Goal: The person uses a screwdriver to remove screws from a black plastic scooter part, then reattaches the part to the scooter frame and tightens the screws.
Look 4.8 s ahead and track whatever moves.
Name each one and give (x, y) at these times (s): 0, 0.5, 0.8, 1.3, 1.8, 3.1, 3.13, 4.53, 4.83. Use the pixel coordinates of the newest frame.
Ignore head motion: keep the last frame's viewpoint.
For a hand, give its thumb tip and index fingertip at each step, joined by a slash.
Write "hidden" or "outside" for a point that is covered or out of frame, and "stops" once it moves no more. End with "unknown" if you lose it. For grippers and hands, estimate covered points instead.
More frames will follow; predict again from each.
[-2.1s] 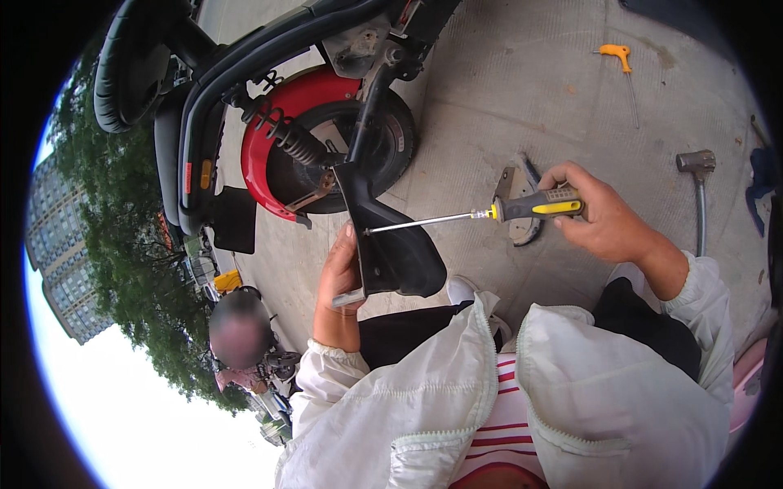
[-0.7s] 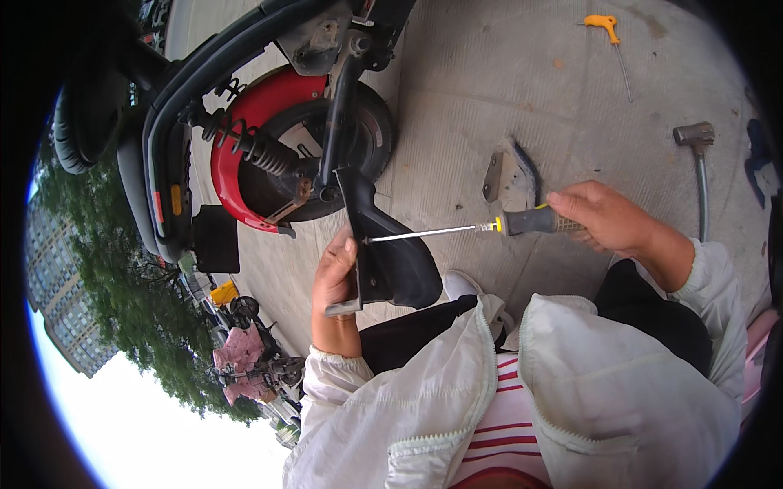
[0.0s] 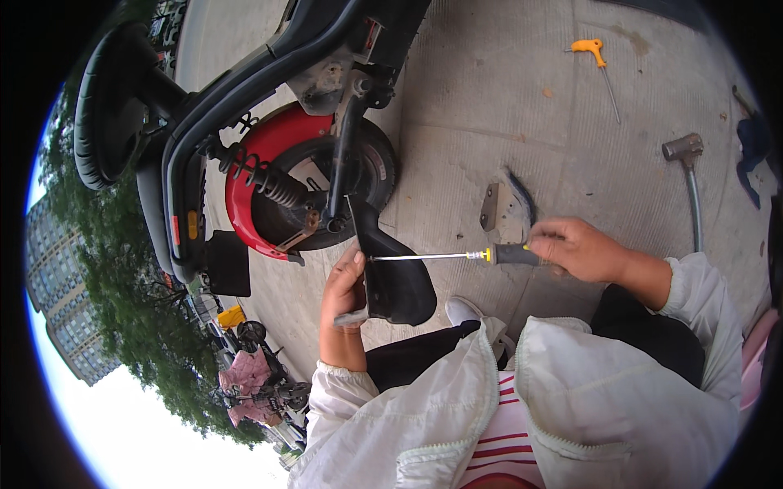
gray and yellow screwdriver: (493, 254) (497, 248) (501, 253) (487, 231) (493, 230) (508, 233) (508, 235) (511, 262) (503, 249)
right hand: (530, 238)/(534, 250) (529, 252)/(535, 244) (534, 273)/(534, 244) (545, 225)/(539, 211) (550, 206)/(546, 205) (554, 217)/(554, 214) (553, 216)/(553, 214) (539, 266)/(547, 271) (527, 258)/(538, 243)

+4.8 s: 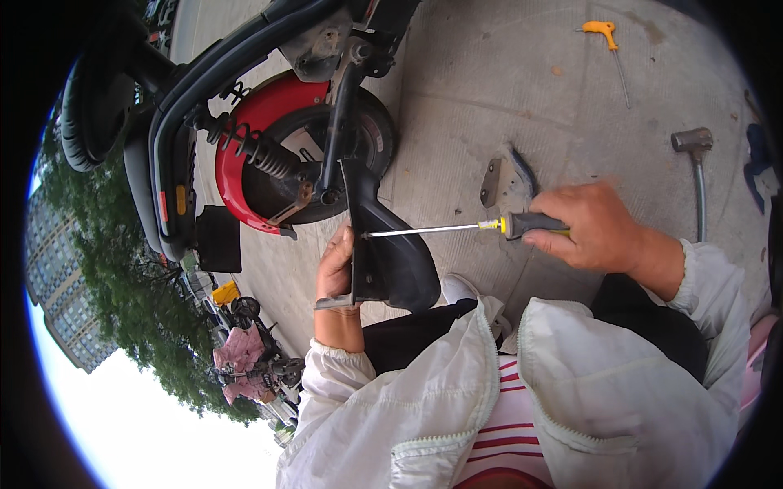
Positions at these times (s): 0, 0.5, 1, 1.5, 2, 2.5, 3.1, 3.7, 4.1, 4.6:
gray and yellow screwdriver: (508, 225) (509, 234) (521, 241) (523, 247) (519, 249) (509, 232) (523, 215) (548, 207) (553, 195) (569, 223)
black plastic scooter cover: (387, 251) (386, 250) (397, 253) (398, 252) (398, 250) (389, 244) (400, 236) (406, 223) (413, 216) (408, 224)
left hand: (345, 226)/(373, 209) (350, 230)/(373, 205) (360, 229)/(382, 204) (358, 226)/(381, 203) (360, 224)/(382, 200) (349, 218)/(371, 200) (349, 223)/(378, 190) (390, 342)/(391, 191) (418, 252)/(391, 194) (396, 259)/(375, 203)
right hand: (533, 236)/(545, 221) (531, 240)/(543, 232) (537, 248)/(551, 248) (531, 240)/(548, 269) (530, 253)/(550, 271) (533, 246)/(540, 243) (537, 239)/(542, 215) (552, 232)/(547, 211) (558, 217)/(557, 190) (581, 247)/(575, 245)

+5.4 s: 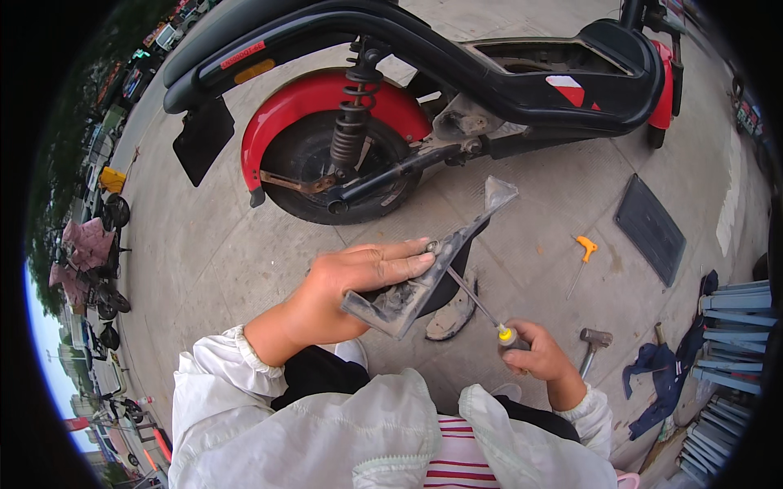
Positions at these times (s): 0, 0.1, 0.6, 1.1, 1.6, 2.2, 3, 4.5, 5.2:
gray and yellow screwdriver: (507, 336) (513, 320) (505, 332) (505, 338) (497, 324) (490, 321) (513, 331) (431, 311) (414, 291)
black plastic scooter cover: (428, 279) (425, 275) (427, 277) (430, 273) (404, 265) (406, 268) (443, 285) (403, 306) (406, 310)
left hand: (396, 301)/(427, 256) (395, 302)/(425, 256) (387, 309)/(427, 258) (393, 300)/(427, 255) (376, 274)/(403, 235) (385, 267)/(405, 231) (411, 309)/(445, 273) (398, 303)/(406, 298) (400, 307)/(405, 304)
right hand: (510, 348)/(502, 345) (506, 336)/(515, 322) (501, 350)/(504, 339) (511, 351)/(506, 349) (509, 338)/(503, 337) (500, 338)/(493, 334) (512, 350)/(522, 332) (456, 336)/(439, 306) (416, 294)/(426, 300)

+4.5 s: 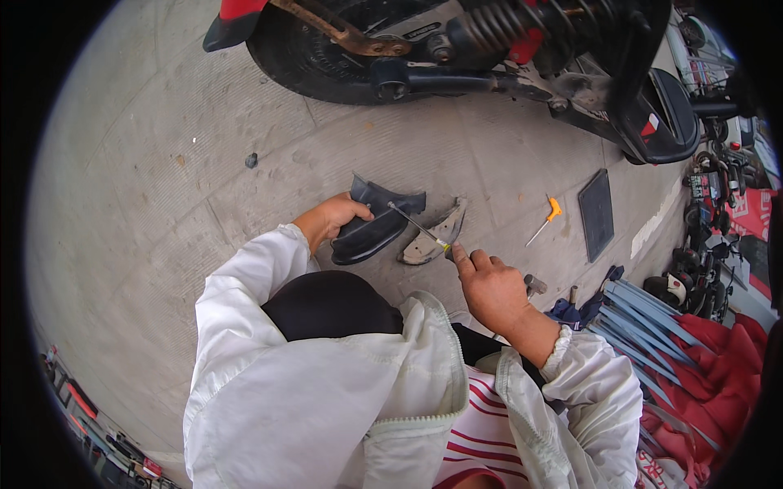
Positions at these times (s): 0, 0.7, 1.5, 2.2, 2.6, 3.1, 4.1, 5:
gray and yellow screwdriver: (448, 249) (431, 221) (440, 232) (426, 214) (435, 228) (452, 210) (473, 232) (506, 252)
black plastic scooter cover: (376, 220) (372, 222) (375, 223) (373, 220) (376, 222) (393, 204) (398, 202) (417, 188)
left hand: (373, 216)/(378, 210) (367, 218)/(369, 214) (369, 216)/(373, 210) (364, 218)/(369, 211) (369, 217)/(376, 208) (388, 198)/(392, 192) (389, 193)/(397, 182) (390, 204)/(415, 164)
right hand: (475, 283)/(462, 247) (445, 230)/(444, 235) (451, 242)/(451, 235) (438, 234)/(445, 228) (450, 235)/(449, 235) (481, 239)/(454, 209) (483, 252)/(485, 243) (513, 280)/(517, 260)

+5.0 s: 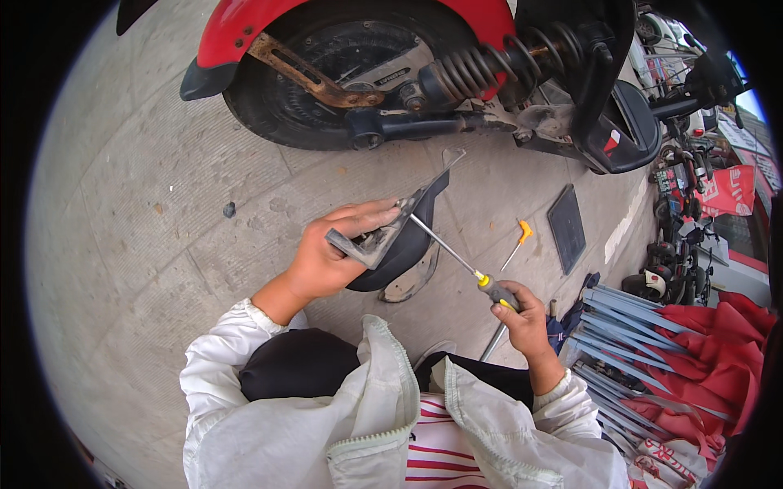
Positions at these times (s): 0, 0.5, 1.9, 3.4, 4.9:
gray and yellow screwdriver: (485, 282) (478, 267) (468, 279) (459, 291) (409, 312)
black plastic scooter cover: (398, 235) (382, 230) (375, 231) (362, 248) (329, 245)
left hand: (373, 251)/(394, 212) (358, 241)/(375, 202) (353, 234)/(360, 205) (314, 213)/(351, 222) (325, 200)/(335, 236)
right hand: (494, 307)/(495, 288) (510, 294)/(504, 278) (505, 288)/(487, 300) (476, 318)/(487, 293) (433, 327)/(429, 324)

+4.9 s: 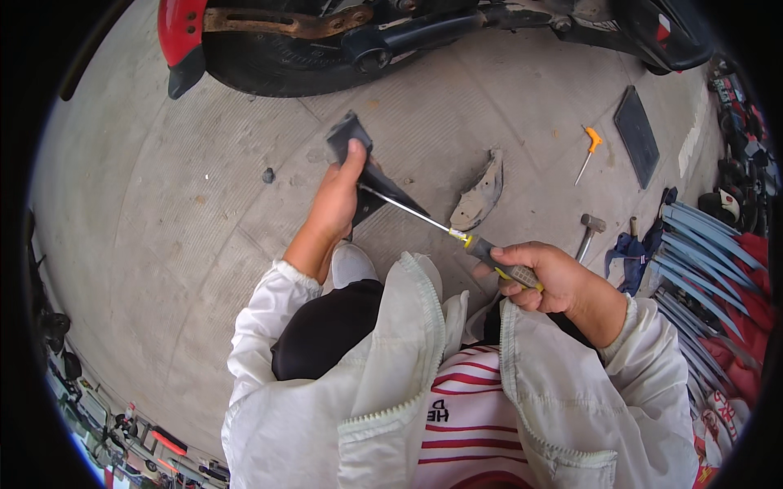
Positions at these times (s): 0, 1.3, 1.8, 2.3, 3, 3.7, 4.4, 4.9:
gray and yellow screwdriver: (471, 243) (469, 197) (464, 223) (477, 215) (468, 222) (534, 184) (583, 190) (581, 195)
black plastic scooter cover: (372, 183) (387, 202) (391, 212) (392, 207) (385, 198) (425, 171) (581, 149) (586, 175)
left hand: (354, 138)/(377, 173) (359, 160)/(387, 171) (372, 177)/(384, 186) (369, 171)/(391, 182) (363, 168)/(386, 176) (425, 145)/(428, 144) (611, 166)/(563, 87) (576, 196)/(594, 135)
right hand: (499, 259)/(496, 255) (526, 225)/(526, 192) (516, 250)/(519, 217) (519, 227)/(526, 217) (509, 232)/(516, 233) (556, 206)/(557, 193) (588, 222)/(586, 201) (599, 220)/(593, 207)

